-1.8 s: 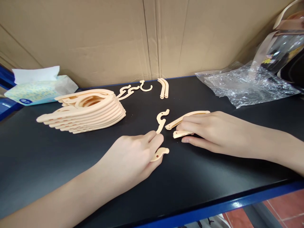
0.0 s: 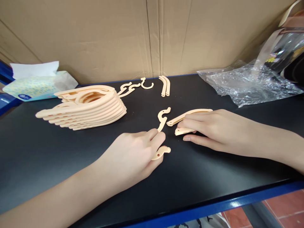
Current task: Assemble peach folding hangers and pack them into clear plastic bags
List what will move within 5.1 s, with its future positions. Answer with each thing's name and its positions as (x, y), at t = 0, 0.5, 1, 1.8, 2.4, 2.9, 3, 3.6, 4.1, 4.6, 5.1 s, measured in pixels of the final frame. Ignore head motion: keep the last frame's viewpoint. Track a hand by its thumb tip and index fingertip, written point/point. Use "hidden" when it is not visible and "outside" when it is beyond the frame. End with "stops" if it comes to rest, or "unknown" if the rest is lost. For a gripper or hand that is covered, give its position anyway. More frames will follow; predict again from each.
peach folding hanger body with hook: (198, 120) (197, 120) (198, 121) (195, 132) (197, 130) (194, 127) (194, 127) (205, 113) (203, 115) (197, 129) (198, 123)
peach hanger arm extension: (157, 155) (157, 154) (157, 153) (162, 160) (162, 164) (162, 165) (162, 166) (160, 158) (162, 158) (165, 160) (163, 158)
left hand: (160, 146)/(153, 154) (160, 146)/(154, 153) (163, 146)/(154, 154) (168, 151)/(174, 146) (172, 155)/(171, 154) (171, 156)/(168, 157) (170, 155)/(167, 159) (179, 156)/(153, 159) (186, 165)/(158, 161) (184, 162)/(158, 165) (179, 162)/(159, 167)
right hand: (186, 137)/(180, 135) (186, 136)/(180, 135) (186, 135)/(180, 136) (190, 157)/(192, 166) (191, 161)/(211, 170) (191, 159)/(189, 156) (190, 161)/(190, 157) (185, 157)/(186, 151) (183, 157)/(181, 150) (181, 160)/(185, 155) (183, 159)/(187, 154)

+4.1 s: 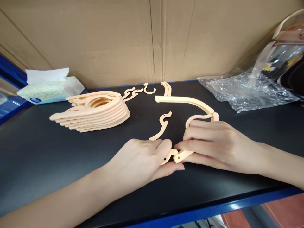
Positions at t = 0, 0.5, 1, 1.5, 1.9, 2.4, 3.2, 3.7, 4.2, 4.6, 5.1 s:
peach folding hanger body with hook: (202, 120) (197, 132) (197, 127) (197, 127) (196, 129) (196, 129) (194, 135) (192, 131) (189, 131) stops
peach hanger arm extension: (165, 158) (168, 160) (165, 159) (170, 164) (168, 160) (166, 163) (169, 137) (170, 125) (173, 133) (177, 136) (167, 130)
left hand: (187, 164)/(161, 161) (185, 162)/(160, 165) (180, 162)/(161, 167) (185, 165)/(162, 167) (179, 159)/(158, 159) (175, 158)/(157, 161) (167, 165)/(164, 171) (160, 143)/(174, 146) (172, 152)/(166, 153) (171, 152)/(170, 151) (163, 147)/(177, 147)
right hand: (184, 158)/(182, 151) (182, 161)/(186, 157) (184, 159)/(188, 156) (185, 162)/(187, 158) (184, 161)/(182, 159) (183, 163)/(185, 162) (185, 169)/(181, 148) (184, 135)/(177, 134) (185, 127)/(180, 128) (190, 117)/(191, 116) (186, 127)/(187, 125)

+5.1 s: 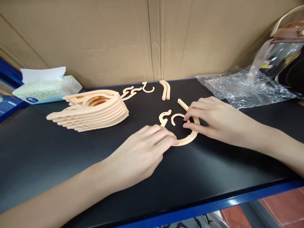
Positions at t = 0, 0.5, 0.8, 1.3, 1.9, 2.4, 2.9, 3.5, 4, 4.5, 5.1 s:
peach folding hanger body with hook: (186, 129) (175, 138) (166, 147) (157, 140) (153, 135) (155, 133) (155, 132) (156, 132) (157, 133) (155, 131) (157, 133)
peach hanger arm extension: (165, 129) (156, 123) (160, 125) (162, 128) (162, 126) (161, 124) (163, 124) (164, 123) (165, 126) (164, 126) (167, 128)
peach hanger arm extension: (163, 122) (160, 111) (160, 112) (179, 123) (183, 129) (188, 123) (184, 128) (191, 129) (191, 133) (189, 132) (189, 132)
left hand: (162, 146)/(176, 146) (162, 138)/(162, 139) (155, 136)/(161, 138) (157, 136)/(166, 138) (167, 144)/(162, 147) (168, 141)/(167, 140) (170, 143)/(168, 140) (170, 141)/(175, 135) (171, 142)/(178, 135) (169, 140)/(172, 140) (170, 143)/(175, 140)
right hand: (185, 126)/(186, 124) (182, 128)/(171, 118) (183, 121)/(173, 113) (192, 118)/(179, 122) (185, 135)/(182, 136) (186, 127)/(187, 130) (182, 133)/(185, 137) (182, 141)/(182, 144) (181, 139)/(180, 145) (182, 135)/(187, 140) (178, 140)/(182, 142)

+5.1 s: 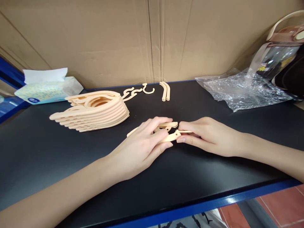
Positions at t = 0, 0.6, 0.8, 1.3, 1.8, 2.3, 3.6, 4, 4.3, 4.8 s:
peach hanger arm extension: (166, 128) (167, 130) (167, 130) (161, 121) (163, 122) (162, 120) (160, 121) stops
peach hanger arm extension: (188, 132) (188, 135) (189, 135) (193, 134) (194, 136) (194, 135) (189, 132) (185, 133) (186, 133) (190, 131)
left hand: (169, 142)/(174, 140) (170, 144)/(173, 140) (169, 144)/(173, 140) (171, 148)/(167, 131) (172, 150)/(166, 134) (172, 147)/(172, 127) (170, 146)/(175, 140) (171, 148)/(175, 141) (171, 148)/(175, 142) (171, 146)/(176, 140)
right hand: (177, 140)/(181, 142) (179, 140)/(186, 138) (178, 140)/(185, 139) (179, 139)/(187, 138) (179, 143)/(192, 141) (181, 141)/(179, 140) (184, 135)/(176, 136) (181, 142)/(180, 141) (180, 145)/(182, 143) (178, 142)/(184, 139)

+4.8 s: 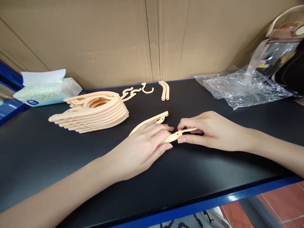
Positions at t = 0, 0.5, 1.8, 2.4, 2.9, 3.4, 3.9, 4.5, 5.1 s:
peach folding hanger body with hook: (153, 129) (153, 130) (154, 130) (154, 129) (154, 129) (155, 130) (161, 136) (157, 135) (153, 141)
peach hanger arm extension: (190, 130) (191, 125) (188, 135) (189, 135) (190, 136) (192, 135) (194, 118) (178, 111) (181, 135)
left hand: (170, 145)/(176, 139) (171, 145)/(172, 141) (170, 146)/(170, 146) (170, 145)/(169, 148) (170, 145)/(168, 149) (171, 145)/(170, 144) (161, 130)/(162, 130) (151, 124)/(161, 124) (141, 127)/(164, 118)
right hand: (178, 141)/(184, 138) (179, 140)/(185, 128) (180, 140)/(190, 140) (180, 139)/(187, 138) (180, 140)/(187, 140) (181, 139)/(186, 140) (188, 127)/(185, 131) (189, 119)/(178, 124) (199, 142)/(198, 154)

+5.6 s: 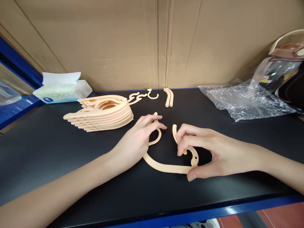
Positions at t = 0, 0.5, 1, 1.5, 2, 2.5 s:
peach folding hanger body with hook: (156, 148) (156, 148) (157, 145) (157, 143) (171, 143) (173, 145)
peach hanger arm extension: (185, 148) (183, 147) (174, 146) (172, 150) (186, 137) (187, 131)
left hand: (143, 134)/(164, 130) (144, 134)/(164, 131) (150, 133)/(165, 130) (152, 133)/(166, 131) (159, 135)/(170, 131) (154, 134)/(170, 133)
right hand: (188, 179)/(183, 160) (193, 168)/(177, 163) (196, 159)/(180, 164) (196, 157)/(175, 161) (195, 135)/(178, 143) (188, 128)/(184, 127)

